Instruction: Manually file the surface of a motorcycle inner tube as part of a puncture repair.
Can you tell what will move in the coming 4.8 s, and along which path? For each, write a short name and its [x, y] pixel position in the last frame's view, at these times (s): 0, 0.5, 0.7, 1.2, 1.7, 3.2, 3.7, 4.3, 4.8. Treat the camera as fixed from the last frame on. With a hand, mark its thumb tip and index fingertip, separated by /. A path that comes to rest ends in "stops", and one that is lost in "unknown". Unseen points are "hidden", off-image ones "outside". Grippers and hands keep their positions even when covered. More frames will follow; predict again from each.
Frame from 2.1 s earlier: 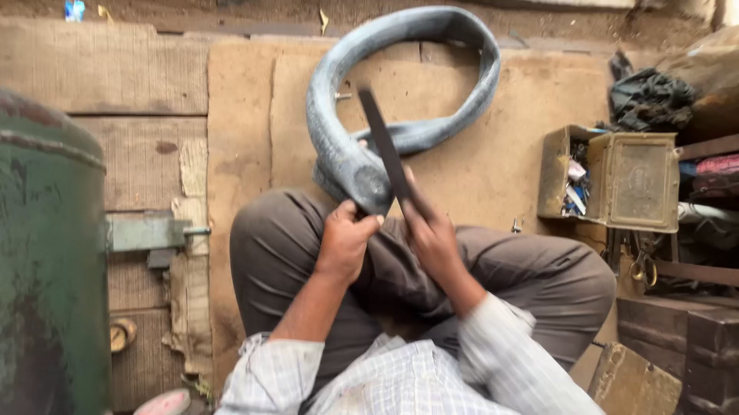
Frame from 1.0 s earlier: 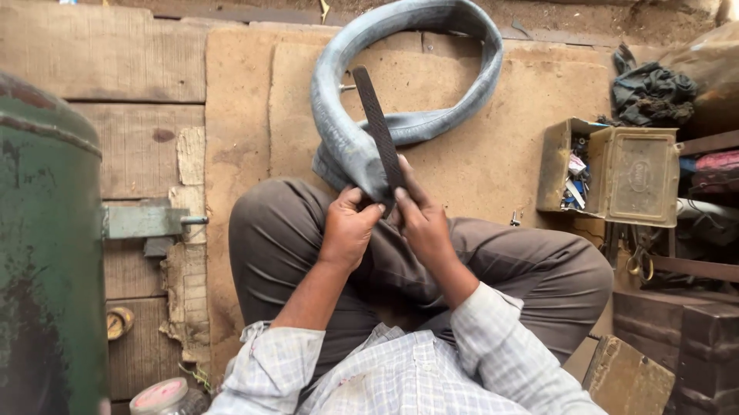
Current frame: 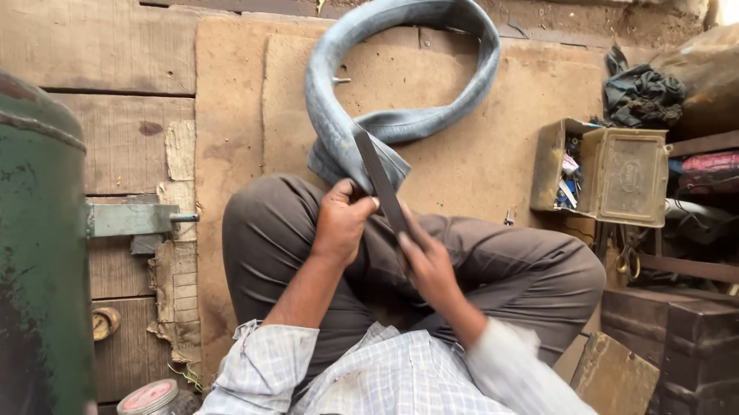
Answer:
grey rubber inner tube: [336, 130] [339, 132] [342, 133] [339, 135] [337, 131] [336, 131] [345, 134] [363, 141] [363, 141]
flat metal rasp file: [383, 191] [400, 222] [376, 142] [381, 165] [388, 199] [401, 186] [396, 125] [405, 123] [484, 151]
left hand: [377, 198]/[378, 191] [378, 202]/[379, 191] [376, 201]/[378, 189] [379, 203]/[380, 194] [376, 202]/[377, 190] [375, 200]/[377, 181] [377, 201]/[381, 184] [384, 207]/[390, 191] [358, 170]/[372, 157]
right hand: [403, 241]/[402, 207] [419, 275]/[417, 241] [394, 204]/[398, 169] [399, 222]/[403, 185] [405, 251]/[406, 215] [422, 238]/[422, 202] [411, 187]/[418, 146] [418, 178]/[422, 140] [468, 188]/[470, 178]

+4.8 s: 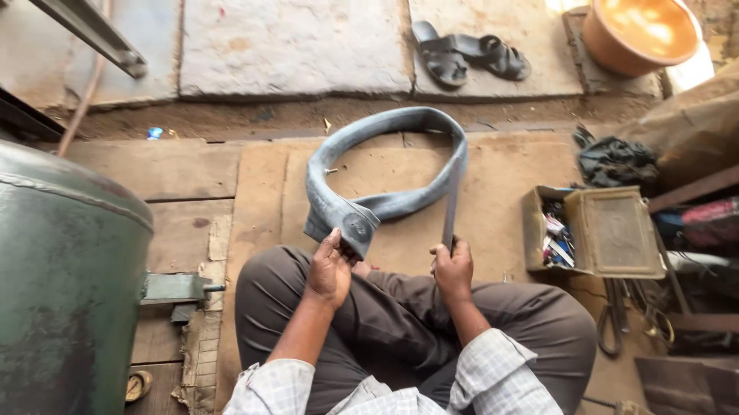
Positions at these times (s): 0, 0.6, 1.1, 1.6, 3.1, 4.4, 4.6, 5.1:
grey rubber inner tube: [331, 205] [338, 199] [337, 197] [338, 196] [344, 197] stops
flat metal rasp file: [450, 213] [447, 239] [448, 241] [431, 213] [427, 231] stops
left hand: [333, 229]/[349, 221] [333, 223]/[356, 217] [333, 224]/[354, 218] [335, 225]/[355, 220] [430, 290]/[447, 245] [424, 257]/[433, 248] [422, 267]/[426, 276] [424, 281]/[414, 288]
right hand: [440, 245]/[443, 237] [432, 251]/[435, 245] [439, 252]/[437, 247] [422, 243]/[420, 255] [404, 287]/[393, 248] [427, 279]/[405, 239] [419, 290]/[391, 250] [422, 322]/[383, 258]

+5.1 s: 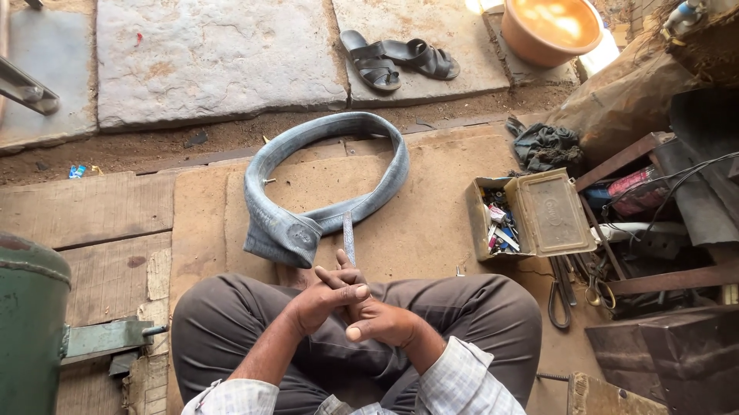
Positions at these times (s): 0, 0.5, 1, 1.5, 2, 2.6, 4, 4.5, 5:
grey rubber inner tube: [273, 217] [273, 217] [265, 214] [268, 215] [256, 221] [249, 220] [241, 228] [243, 231] [250, 234]
flat metal rasp file: [349, 247] [349, 247] [344, 259] [341, 259] [358, 250] [311, 244] [306, 277] [290, 248] [284, 224]
left hand: [363, 288]/[357, 297] [363, 278]/[373, 257] [275, 245]/[268, 241] [288, 232]/[302, 236] [273, 240]/[276, 234] [294, 267]/[285, 235] [296, 274]/[294, 264] [296, 274]/[296, 265] [301, 275]/[300, 267]
right hand: [355, 332]/[318, 273] [362, 314]/[341, 250] [343, 272]/[356, 254] [342, 289]/[358, 250] [363, 260]/[366, 259] [332, 285]/[327, 284] [342, 313]/[337, 287] [324, 285]/[321, 259] [313, 258]/[316, 229]

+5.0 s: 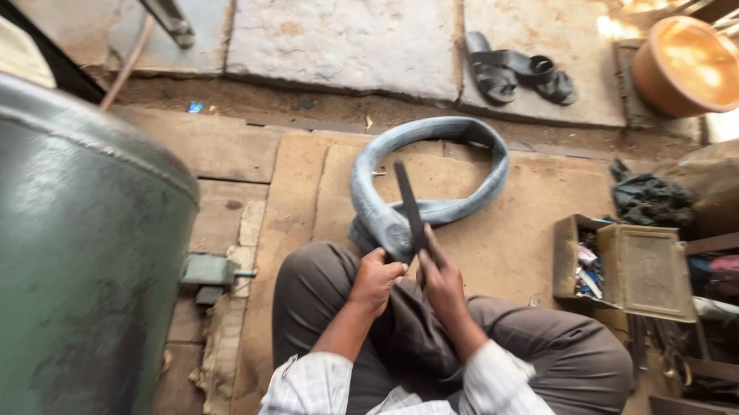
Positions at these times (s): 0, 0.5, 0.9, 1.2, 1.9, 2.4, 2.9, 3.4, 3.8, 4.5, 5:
flat metal rasp file: [413, 214] [410, 208] [424, 286] [413, 208] [428, 252] [425, 215] [414, 199] [407, 214] [420, 272] [415, 224] [420, 255]
right hand: [423, 253]/[430, 226] [420, 252]/[425, 225] [436, 324]/[437, 295] [423, 253]/[428, 226] [437, 289]/[440, 261] [431, 253]/[437, 225] [419, 244]/[426, 215] [413, 257]/[419, 228] [429, 314]/[433, 284] [421, 262]/[427, 232] [430, 301]/[435, 271]

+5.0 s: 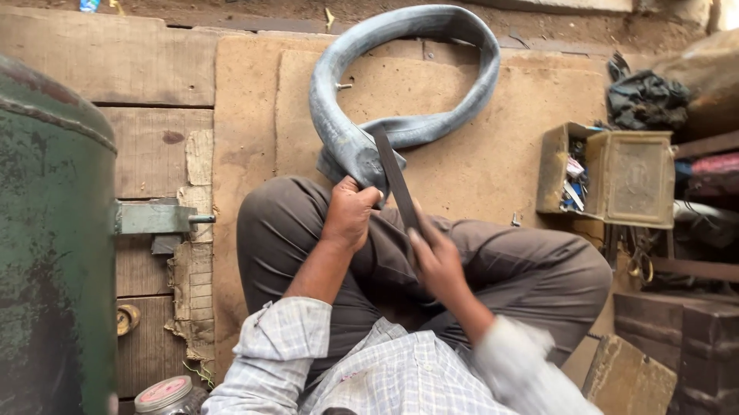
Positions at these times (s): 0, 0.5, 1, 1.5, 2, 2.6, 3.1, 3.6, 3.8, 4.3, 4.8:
flat metal rasp file: [398, 187] [410, 213] [411, 209] [410, 173] [405, 124] [406, 128] [381, 140] [388, 156] [395, 149] [383, 134] [380, 157]
right hand: [412, 237]/[416, 203] [424, 252]/[426, 219] [429, 254]/[429, 221] [423, 215]/[426, 182] [409, 177]/[418, 143] [413, 178]/[423, 144] [392, 186]/[397, 151] [401, 203]/[407, 168] [410, 195]/[414, 160] [393, 184]/[397, 148] [399, 203]/[402, 169]

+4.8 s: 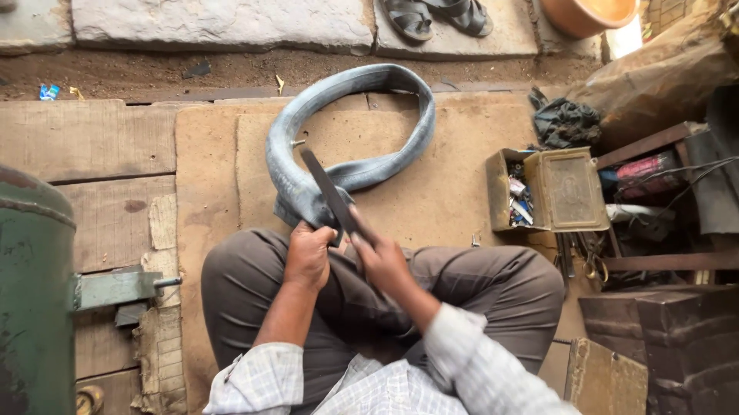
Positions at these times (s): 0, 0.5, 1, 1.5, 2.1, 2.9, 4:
flat metal rasp file: [333, 198] [357, 226] [367, 239] [368, 213] [360, 213] [363, 238] [371, 247]
left hand: [335, 227]/[336, 212] [338, 230]/[341, 219] [336, 231]/[330, 190] [336, 229]/[335, 210] [335, 230]/[337, 213] [336, 231]/[338, 217] [340, 234]/[341, 218]
right hand: [356, 238]/[354, 207] [376, 266]/[373, 236] [392, 276]/[387, 247] [391, 250]/[386, 223] [384, 250]/[380, 219] [382, 272]/[379, 242] [394, 285]/[390, 252]

